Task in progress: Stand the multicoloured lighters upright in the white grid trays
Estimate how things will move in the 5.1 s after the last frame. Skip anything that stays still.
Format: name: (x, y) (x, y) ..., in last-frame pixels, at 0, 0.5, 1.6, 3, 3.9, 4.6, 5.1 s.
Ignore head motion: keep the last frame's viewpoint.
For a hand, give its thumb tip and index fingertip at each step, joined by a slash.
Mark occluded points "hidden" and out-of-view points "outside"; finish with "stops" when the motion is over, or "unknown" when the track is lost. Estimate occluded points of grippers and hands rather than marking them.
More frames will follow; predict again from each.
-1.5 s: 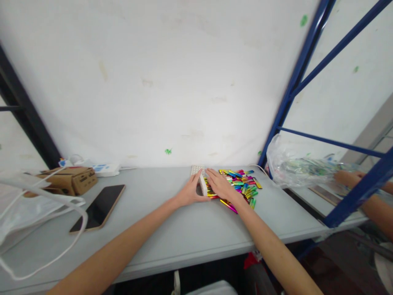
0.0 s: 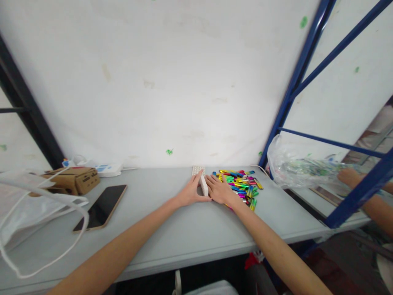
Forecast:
white grid tray: (204, 185) (197, 189) (173, 171) stops
white grid tray: (198, 170) (198, 170) (198, 170) (179, 197) (191, 195) stops
blue and gold lighter: hidden hidden hidden (233, 173) (201, 164) (200, 177) (200, 177)
left hand: (211, 200)/(204, 170) (202, 203)/(199, 177) (194, 177)/(193, 167) (175, 208)/(175, 194) (187, 207)/(189, 189) (186, 208)/(186, 185) (182, 207)/(180, 192)
right hand: (207, 188)/(202, 180) (212, 185)/(209, 179) (210, 185)/(208, 180) (232, 174)/(233, 177) (197, 162)/(195, 167) (196, 175)/(200, 183) (194, 176)/(200, 184)

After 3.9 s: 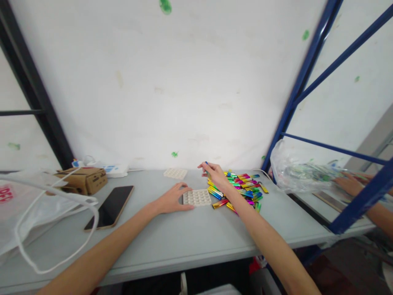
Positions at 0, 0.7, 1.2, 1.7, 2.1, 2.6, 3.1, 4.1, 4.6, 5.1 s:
blue and gold lighter: (207, 166) (206, 180) (206, 181) (195, 182) (190, 185) (189, 183) (185, 187) stops
blue and gold lighter: hidden hidden hidden hidden hidden hidden hidden (228, 176) (223, 168) (203, 178)
left hand: (192, 209)/(194, 192) (191, 210)/(191, 187) (187, 209)/(185, 194) stops
right hand: (204, 165)/(201, 170) (201, 177)/(205, 185) (200, 178)/(205, 186) (193, 182)/(195, 185) (190, 185)/(190, 189) (188, 185)/(190, 191) (186, 188)/(189, 193) (227, 175)/(228, 178) (219, 167)/(221, 166) (202, 174)/(199, 175)

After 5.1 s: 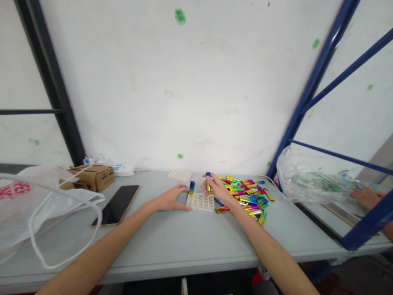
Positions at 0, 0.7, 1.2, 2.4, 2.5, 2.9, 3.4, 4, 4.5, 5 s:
blue and gold lighter: (208, 181) (209, 185) (198, 188) (192, 187) stops
gold lighter: hidden hidden hidden hidden (231, 178) (232, 177) (216, 176) (210, 180) (211, 183) (208, 184)
right hand: (207, 177)/(204, 178) (203, 182)/(208, 190) (197, 185)/(200, 192) (225, 174)/(227, 170) (226, 176)/(228, 172) (228, 179)/(231, 181) (214, 177)/(214, 175) (206, 177)/(206, 186) (205, 179)/(209, 189) (202, 183)/(205, 189)

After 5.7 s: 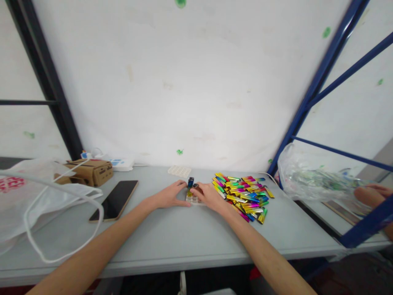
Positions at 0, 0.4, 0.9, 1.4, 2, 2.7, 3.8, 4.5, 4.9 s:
green and gold lighter: hidden hidden hidden hidden (233, 180) (233, 170) (224, 169) (220, 174) (211, 176)
left hand: (191, 206)/(193, 188) (191, 206)/(192, 189) (190, 206)/(191, 189) (191, 205)/(191, 190) (191, 206)/(191, 190) (193, 194)/(187, 184) unknown
right hand: (191, 190)/(193, 193) (188, 193)/(194, 193) (225, 179)/(224, 180) unknown

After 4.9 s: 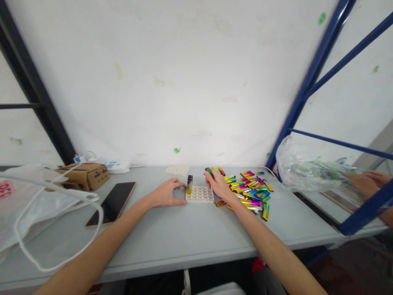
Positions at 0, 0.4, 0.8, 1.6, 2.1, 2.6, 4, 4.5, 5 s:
green and gold lighter: (209, 174) (190, 187) (188, 192) (188, 188) stops
red and gold lighter: hidden hidden hidden hidden (226, 172) (215, 169) (207, 177) (192, 191) (187, 192)
right hand: (205, 173)/(207, 180) (193, 185)/(200, 192) (188, 193)/(194, 193) (223, 174)/(222, 176) (226, 174)/(227, 172) (218, 164)/(218, 160) (201, 176)/(204, 184) (192, 190)/(195, 194) (195, 181)/(197, 187)

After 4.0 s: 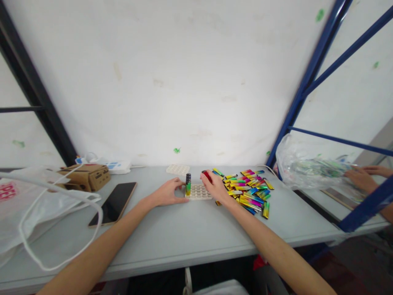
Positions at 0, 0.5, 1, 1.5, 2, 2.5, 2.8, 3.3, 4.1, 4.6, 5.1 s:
red and gold lighter: (207, 176) (192, 190) (187, 192) stops
green and gold lighter: hidden hidden hidden (221, 173) (220, 171) (206, 181) (201, 180) (204, 178) (198, 178) (196, 183) (195, 184)
right hand: (201, 175)/(204, 183) (192, 189)/(196, 193) (195, 180)/(198, 186) (216, 174)/(218, 169) (223, 168)/(220, 164) (205, 177)/(206, 173) (198, 179)/(198, 177) (203, 171)/(202, 182) (198, 176)/(199, 178) (196, 185)/(196, 181) (214, 173)/(214, 173)

